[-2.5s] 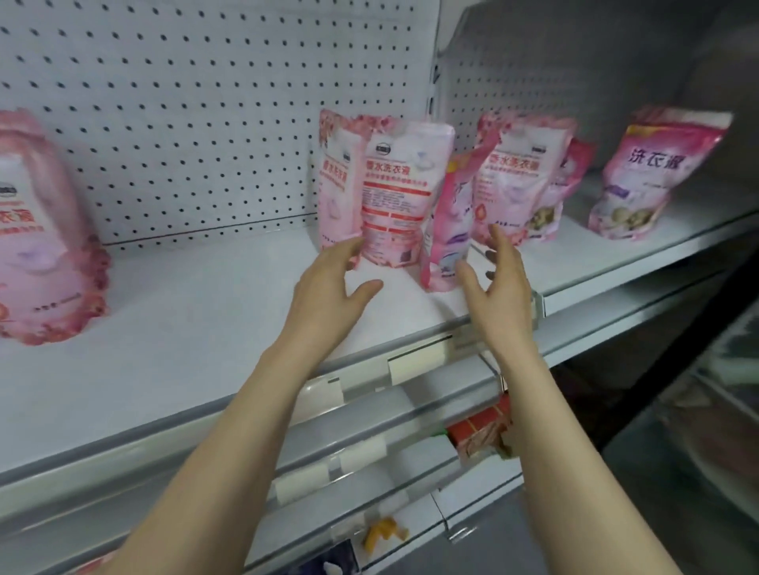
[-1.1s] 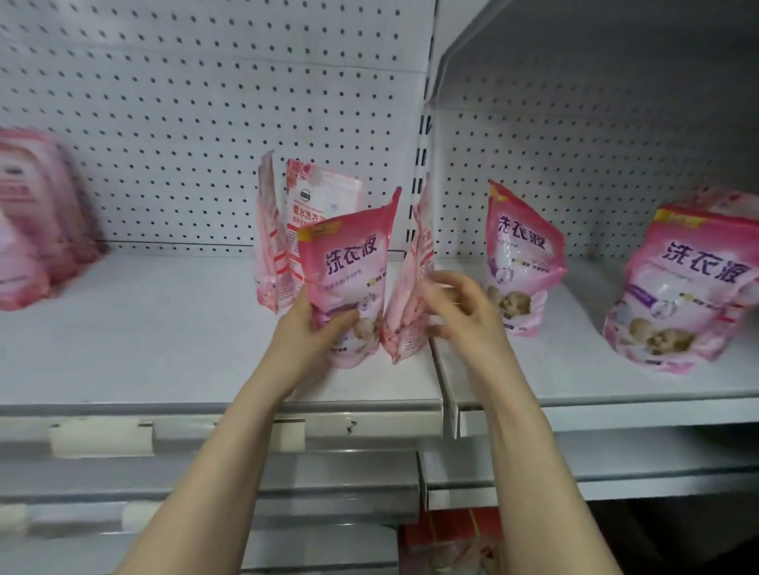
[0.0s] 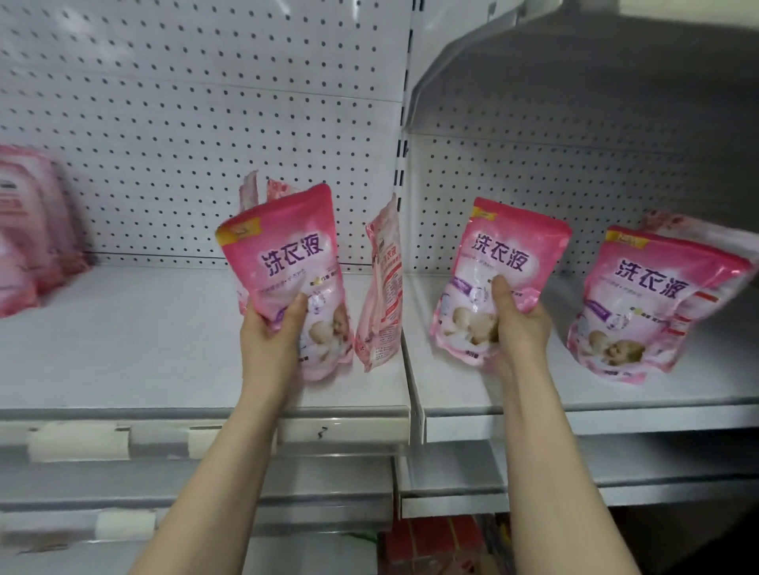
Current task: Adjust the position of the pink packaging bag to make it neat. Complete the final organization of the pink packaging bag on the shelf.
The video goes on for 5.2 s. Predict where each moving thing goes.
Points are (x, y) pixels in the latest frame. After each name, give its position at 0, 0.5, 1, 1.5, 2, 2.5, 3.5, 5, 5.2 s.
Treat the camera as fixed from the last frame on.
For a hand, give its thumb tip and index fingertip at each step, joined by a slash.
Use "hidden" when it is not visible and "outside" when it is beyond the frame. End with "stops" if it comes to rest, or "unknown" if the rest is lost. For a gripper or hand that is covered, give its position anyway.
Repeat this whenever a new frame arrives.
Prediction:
bright pink baby detergent pouch: (292, 285) (198, 333) outside outside outside outside outside outside outside
bright pink baby detergent pouch: (496, 282) (414, 360) (83, 463) outside outside outside outside stops
left hand: (306, 293)/(298, 280) (155, 366)/(144, 353) outside outside outside outside outside outside outside
right hand: (495, 281)/(500, 282) (409, 364)/(418, 343) outside/(21, 460) outside outside outside outside outside outside

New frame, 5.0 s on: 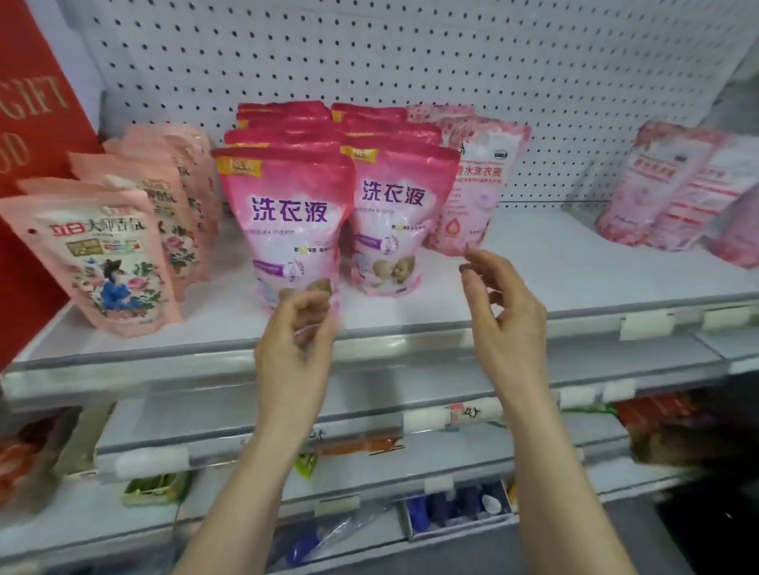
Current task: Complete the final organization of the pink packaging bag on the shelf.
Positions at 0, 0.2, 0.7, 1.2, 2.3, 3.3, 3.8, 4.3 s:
pale pink floral detergent pouch: (650, 181) (650, 181) (650, 181) (650, 181) (706, 206) (697, 217) (708, 226) (718, 217)
pale pink floral detergent pouch: (741, 231) (741, 231) (741, 231) (741, 231) (748, 207) (757, 217) (747, 226) outside
left hand: (337, 317)/(330, 298) (420, 345)/(425, 331) (671, 332)/(677, 317) (706, 231)/(679, 195) (732, 238)/(686, 192) (704, 244)/(692, 226) (717, 250)/(711, 229) (725, 239)/(717, 222)
right hand: (471, 273)/(463, 256) (537, 334)/(526, 318) outside/(758, 344) outside outside/(751, 211) outside/(758, 204) outside/(727, 206) outside/(758, 205)

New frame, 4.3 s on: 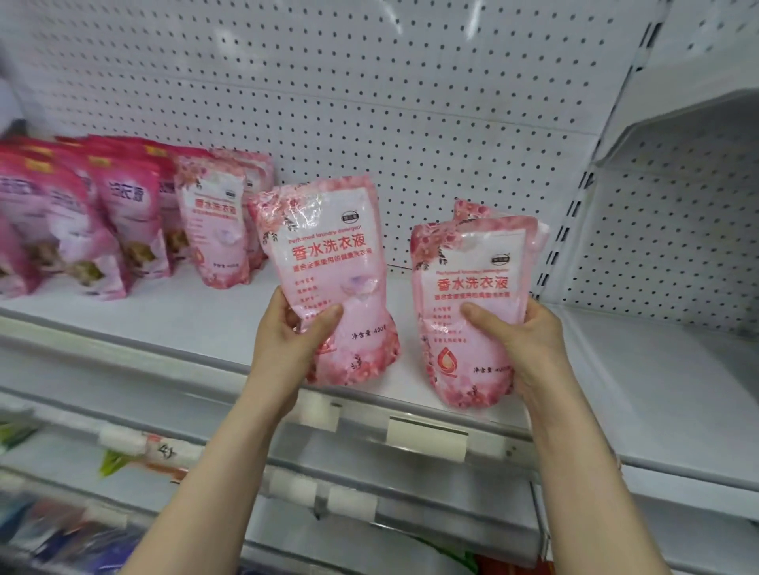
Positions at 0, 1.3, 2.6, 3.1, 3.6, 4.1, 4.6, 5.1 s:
pale pink floral detergent pouch: (331, 280) (108, 260) (226, 269) (229, 270) (211, 246) stops
pale pink floral detergent pouch: (474, 311) (210, 248) (301, 240) stops
pale pink floral detergent pouch: (486, 213) (486, 213) (486, 213) (486, 213) (486, 213) (486, 213) (489, 269) (534, 298)
left hand: (336, 307)/(320, 284) (29, 272)/(21, 246) (194, 177)/(193, 184) (196, 179)/(195, 183) (194, 231)/(205, 211) (363, 331)/(380, 304) (486, 322)/(485, 281) (525, 312)/(526, 310)
right hand: (463, 312)/(479, 292) (207, 221)/(206, 229) (280, 183)/(285, 188) (275, 176)/(284, 180) (311, 264)/(326, 255) (485, 344)/(499, 328) (516, 248)/(512, 265) (659, 318)/(639, 313)

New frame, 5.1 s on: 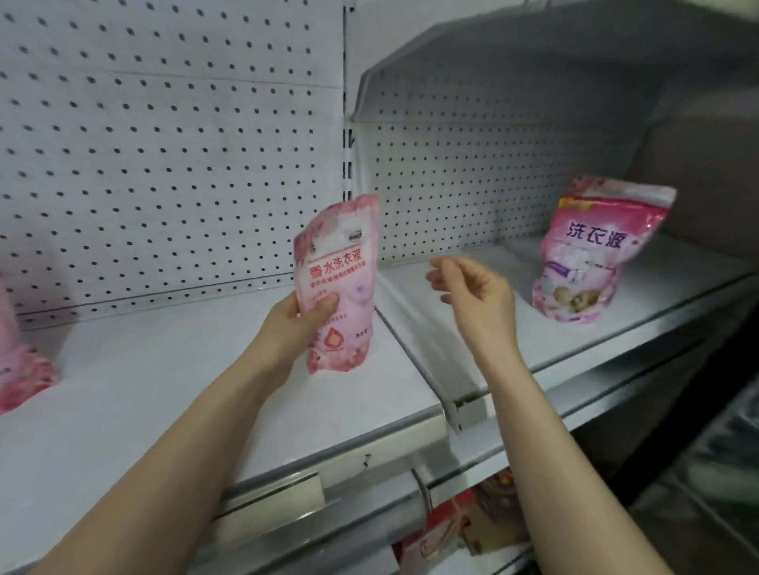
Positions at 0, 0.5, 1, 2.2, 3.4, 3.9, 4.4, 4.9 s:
bright pink baby detergent pouch: (589, 257) (590, 257) (532, 256) (520, 259) stops
pale pink floral detergent pouch: (339, 285) (394, 286) (447, 274) (439, 273) outside outside outside outside
pale pink floral detergent pouch: (629, 192) (629, 192) (629, 192) (612, 252) outside outside outside outside
left hand: (337, 301)/(339, 297) (391, 294)/(391, 285) (454, 281)/(447, 273) (449, 276)/(445, 273) outside outside outside outside
right hand: (448, 265)/(433, 266) (579, 271)/(601, 261) (548, 264)/(549, 257) (591, 256)/(587, 251) (253, 563)/(279, 516) outside outside outside

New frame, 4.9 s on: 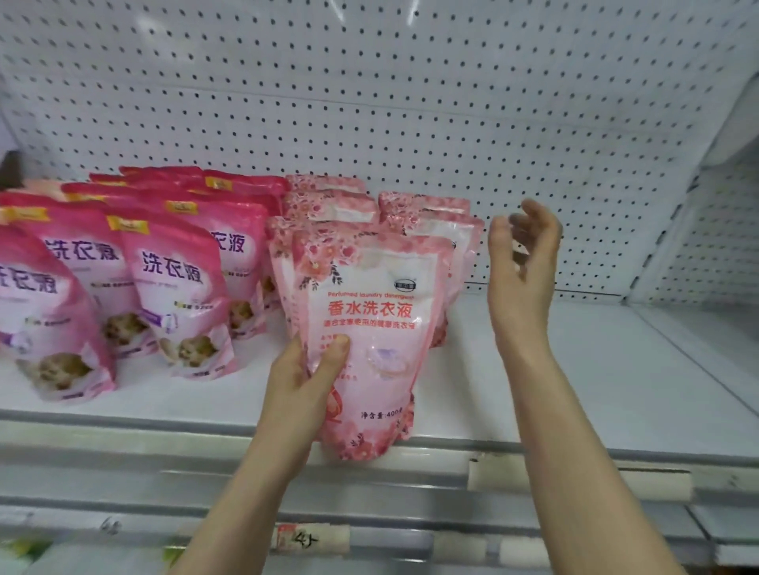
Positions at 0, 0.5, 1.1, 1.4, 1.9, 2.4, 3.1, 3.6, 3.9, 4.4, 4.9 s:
bright pink baby detergent pouch: outside outside outside outside outside outside outside outside outside outside (750, 327)
pale pink floral detergent pouch: (287, 273) (287, 273) (335, 302) stops
pale pink floral detergent pouch: (423, 205) (423, 205) (423, 205) (423, 205) (415, 208) (428, 224) stops
pale pink floral detergent pouch: (368, 344) (457, 319) (433, 310) (437, 314) (437, 314) (437, 314) (434, 307) (427, 305) stops
pale pink floral detergent pouch: (448, 243) (448, 243) (448, 243) (448, 243) (448, 243) (421, 230) (431, 236) stops
left hand: (344, 337)/(346, 318) (360, 231)/(357, 196) (352, 225)/(349, 227) (349, 187)/(352, 192) (340, 202)/(343, 200) (335, 201)/(337, 202) (346, 242)/(322, 237) (429, 255)/(437, 234) (590, 338)/(604, 320) (696, 404)/(681, 379) (682, 399)/(662, 372)
right hand: (495, 220)/(512, 203) (463, 250)/(465, 258) (424, 244)/(447, 255) (447, 174)/(444, 176) (421, 211)/(435, 209) (418, 227)/(423, 226) (428, 239)/(454, 248) (559, 290)/(563, 261) outside outside (741, 350)/(739, 348)

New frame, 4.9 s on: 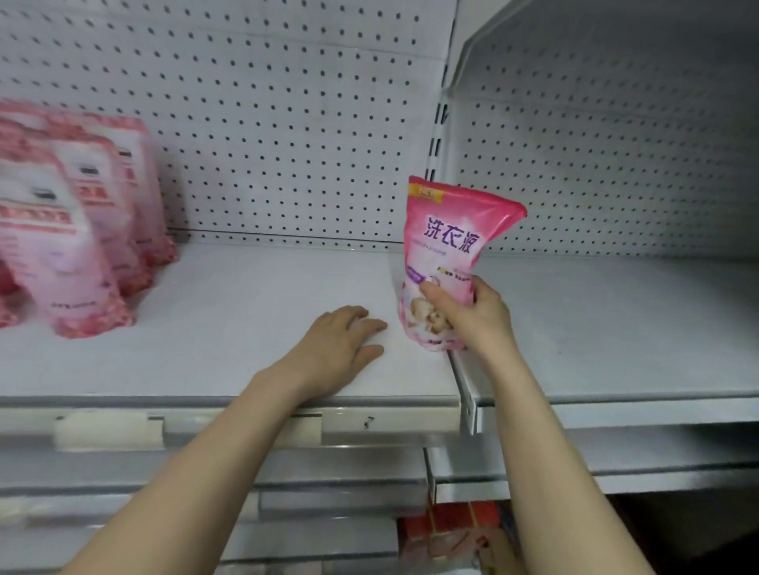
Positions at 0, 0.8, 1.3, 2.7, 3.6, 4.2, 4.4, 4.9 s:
bright pink baby detergent pouch: (448, 263) (321, 259) outside outside outside outside outside outside
left hand: (377, 342)/(380, 316) (316, 334)/(304, 283) outside outside outside outside outside outside
right hand: (424, 287)/(439, 286) (317, 200)/(339, 202) outside outside outside outside outside outside

